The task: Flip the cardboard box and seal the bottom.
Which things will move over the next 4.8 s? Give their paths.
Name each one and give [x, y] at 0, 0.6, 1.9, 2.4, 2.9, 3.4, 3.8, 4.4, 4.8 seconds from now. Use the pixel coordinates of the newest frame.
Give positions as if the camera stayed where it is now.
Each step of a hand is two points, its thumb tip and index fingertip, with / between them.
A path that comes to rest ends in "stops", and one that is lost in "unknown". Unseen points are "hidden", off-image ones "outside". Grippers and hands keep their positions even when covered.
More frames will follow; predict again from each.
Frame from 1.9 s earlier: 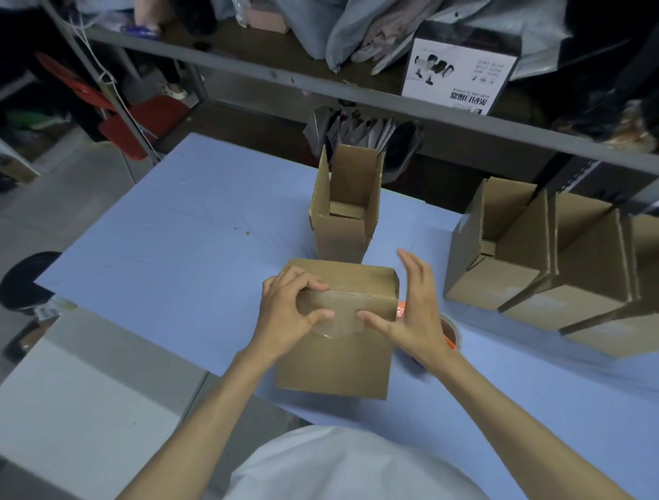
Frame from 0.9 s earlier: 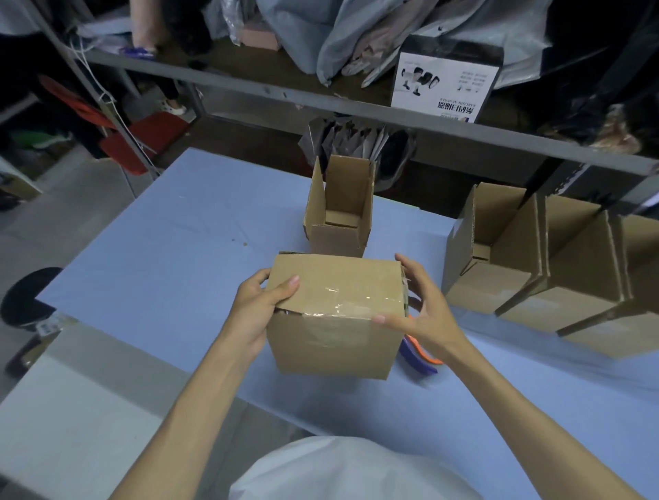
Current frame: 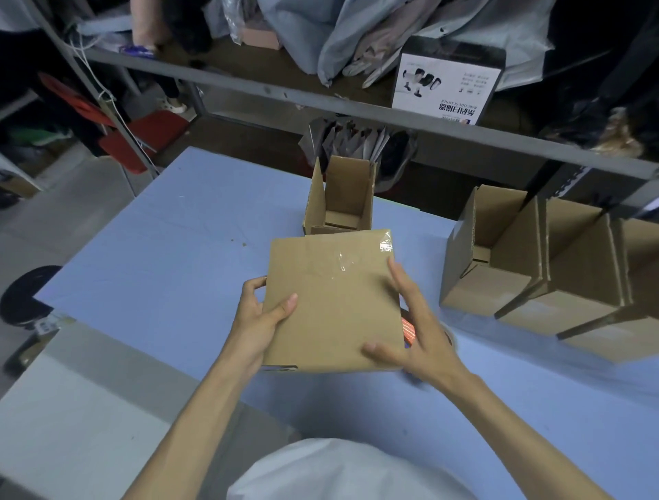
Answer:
brown cardboard box: [332, 302] [336, 337] [315, 336] [306, 350] [300, 331] stops
orange and blue tape dispenser: [422, 342] [422, 342] [422, 342] [422, 342] [422, 342] [417, 337] [426, 324] [411, 350] [392, 350]
left hand: [297, 293]/[277, 277] [317, 333]/[301, 289] [323, 294]/[325, 289] [354, 301]/[357, 293] [360, 315]/[372, 299] [350, 356]/[335, 300] [363, 313]/[390, 299] [374, 324]/[378, 332] [347, 332]/[351, 340]
right hand: [363, 341]/[393, 260] [382, 350]/[383, 306] [354, 314]/[359, 291] [364, 335]/[372, 360] [353, 344]/[355, 363] [399, 350]/[422, 338] [415, 350]/[432, 341] [398, 386]/[419, 343] [383, 378]/[403, 350]

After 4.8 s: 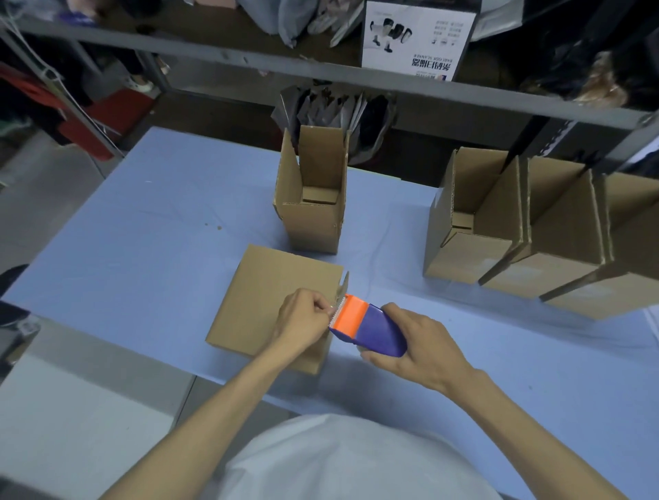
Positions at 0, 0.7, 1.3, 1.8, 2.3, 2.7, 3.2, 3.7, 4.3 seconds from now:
orange and blue tape dispenser: [370, 327] [397, 342] [388, 339] [382, 335] [380, 333] [386, 325] [395, 329] [392, 330] [412, 336]
left hand: [326, 311]/[331, 319] [314, 316]/[306, 321] [313, 316]/[304, 311] [314, 320]/[322, 316] [311, 318]/[327, 312] [320, 328]/[337, 325] [352, 307]/[363, 314] [346, 308]/[351, 316] [293, 300]/[295, 308]
right hand: [363, 355]/[382, 325] [395, 365]/[394, 320] [389, 358]/[387, 320] [382, 354]/[385, 323] [369, 336]/[370, 328] [387, 346]/[387, 307] [384, 363]/[389, 297] [384, 366]/[387, 299] [407, 363]/[405, 306]

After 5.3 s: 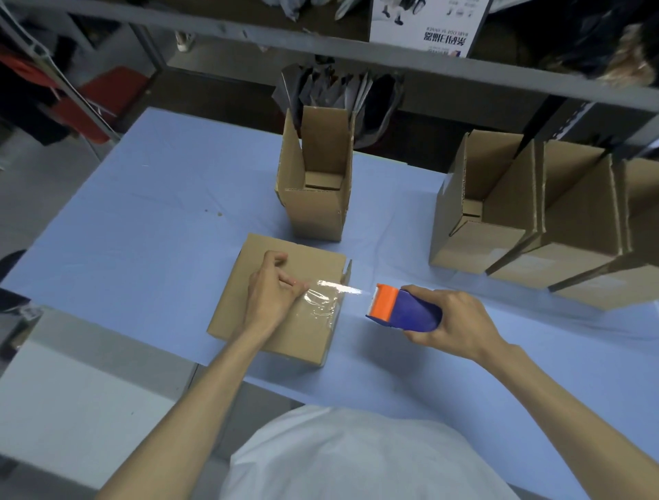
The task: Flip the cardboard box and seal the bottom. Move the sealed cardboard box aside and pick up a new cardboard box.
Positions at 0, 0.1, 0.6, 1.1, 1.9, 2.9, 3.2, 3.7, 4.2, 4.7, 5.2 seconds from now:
brown cardboard box: [280, 299] [280, 299] [280, 299] [280, 299] [309, 290] [320, 314] [316, 307] [322, 298] [323, 294] [342, 309] [378, 296]
orange and blue tape dispenser: [405, 309] [404, 309] [381, 310] [392, 291] [417, 304] stops
left hand: [309, 280]/[287, 256] [311, 282]/[290, 256] [326, 298]/[333, 285] [344, 306]/[342, 302] [340, 226]/[331, 232] [291, 278]/[261, 273] [305, 270]/[275, 243] [306, 270]/[305, 274] [307, 280]/[309, 259] [278, 267]/[280, 254] [342, 278]/[339, 279]
right hand: [409, 332]/[403, 293] [406, 332]/[401, 292] [381, 325]/[385, 302] [385, 308]/[395, 269] [382, 303]/[399, 275] [350, 264]/[364, 251] [320, 301]/[316, 288] [332, 273]/[332, 271] [321, 293]/[334, 261] [370, 303]/[370, 274] [380, 325]/[434, 253]

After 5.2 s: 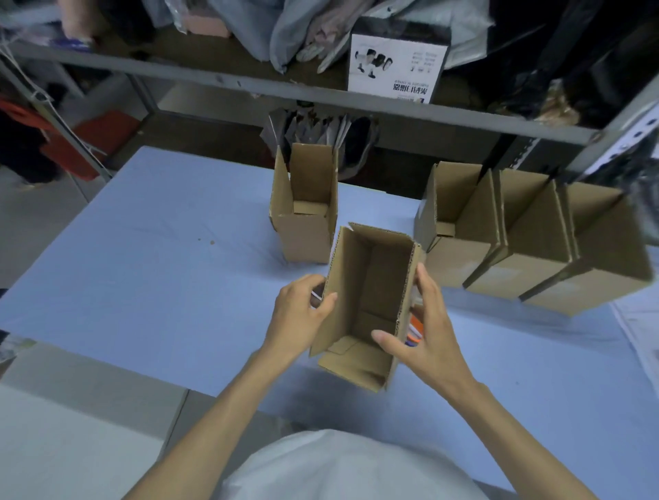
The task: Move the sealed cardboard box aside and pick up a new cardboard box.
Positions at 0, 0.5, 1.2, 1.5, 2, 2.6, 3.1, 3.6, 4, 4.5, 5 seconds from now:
brown cardboard box: [368, 306] [393, 242] [384, 209] stops
brown cardboard box: [305, 204] [305, 204] [305, 204] [305, 204] [302, 201] [295, 222] [273, 268] [271, 309] [289, 316] [279, 335] [269, 330]
left hand: [334, 290]/[331, 292] [366, 226]/[362, 201] [363, 186]/[366, 165] [363, 188]/[364, 166] [341, 189]/[340, 174] [263, 229]/[286, 222] [248, 201]/[263, 193] [250, 241]/[260, 237] [307, 248]/[312, 248] [324, 285]/[329, 269] [320, 289]/[326, 267]
right hand: [370, 329]/[414, 263] [428, 228]/[429, 192] [410, 208]/[415, 174] [409, 207]/[415, 174] [407, 196]/[411, 171] [360, 234]/[357, 204] [270, 238]/[297, 231] [309, 282]/[303, 275] [326, 314]/[314, 335] [335, 302]/[344, 307] [325, 339]/[326, 348]

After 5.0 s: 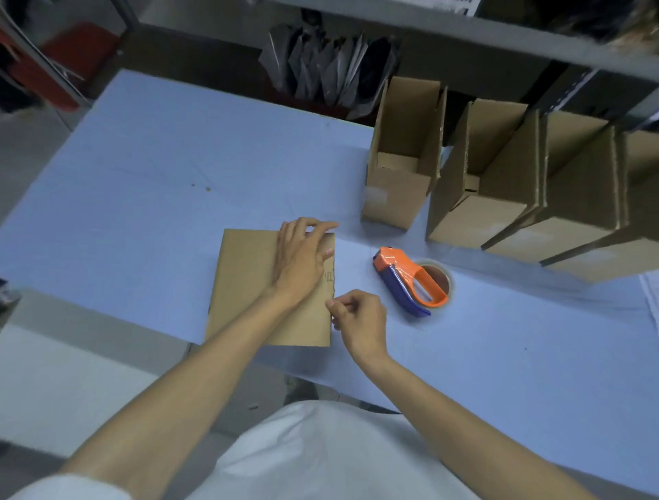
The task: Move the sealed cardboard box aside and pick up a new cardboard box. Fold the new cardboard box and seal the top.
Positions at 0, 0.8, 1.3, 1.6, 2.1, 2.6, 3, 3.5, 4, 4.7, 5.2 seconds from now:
brown cardboard box: [271, 288] [269, 261] stops
orange and blue tape dispenser: [413, 280] [406, 271] [406, 275] [398, 297] [385, 279] [396, 287] [392, 276] [389, 275] [381, 279] [386, 285] [399, 289]
left hand: [327, 248]/[335, 224] [336, 262]/[339, 217] [357, 262]/[368, 261] [368, 268]/[367, 272] [341, 255]/[344, 263] [306, 250]/[303, 257] [309, 247]/[312, 250] [312, 251]/[311, 251] [316, 256]/[291, 227] [309, 252]/[310, 222] [340, 255]/[355, 248]
right hand: [331, 301]/[332, 311] [407, 296]/[415, 273] [407, 306]/[417, 288] [396, 330]/[408, 291] [375, 307]/[397, 269] [395, 310]/[411, 279] [388, 298]/[396, 254] [383, 296]/[392, 252] [376, 298]/[384, 260] [379, 290]/[380, 273] [390, 313]/[405, 262]

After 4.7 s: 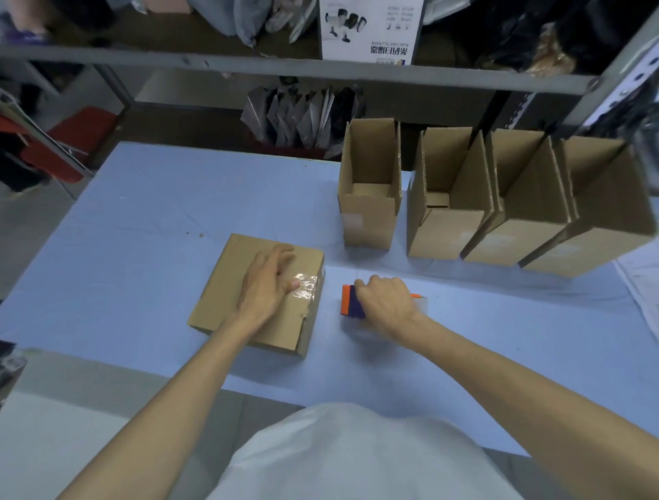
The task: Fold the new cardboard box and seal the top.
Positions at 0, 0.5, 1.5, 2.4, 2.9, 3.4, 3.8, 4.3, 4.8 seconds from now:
orange and blue tape dispenser: [371, 302] [379, 302] [376, 292] [373, 285] [359, 289] [375, 307] [361, 311] [355, 309] [351, 309]
left hand: [294, 279]/[293, 251] [323, 278]/[336, 270] [338, 277]/[339, 278] [330, 270]/[333, 270] [312, 282]/[316, 281] [302, 288]/[296, 291] [294, 294]/[292, 295] [299, 293]/[287, 292] [302, 298]/[281, 290]
right hand: [365, 308]/[364, 291] [373, 326]/[381, 276] [366, 325]/[375, 262] [364, 318]/[373, 257] [355, 318]/[358, 263] [376, 330]/[371, 284] [359, 330]/[359, 285] [353, 326]/[353, 282] [351, 325]/[352, 287]

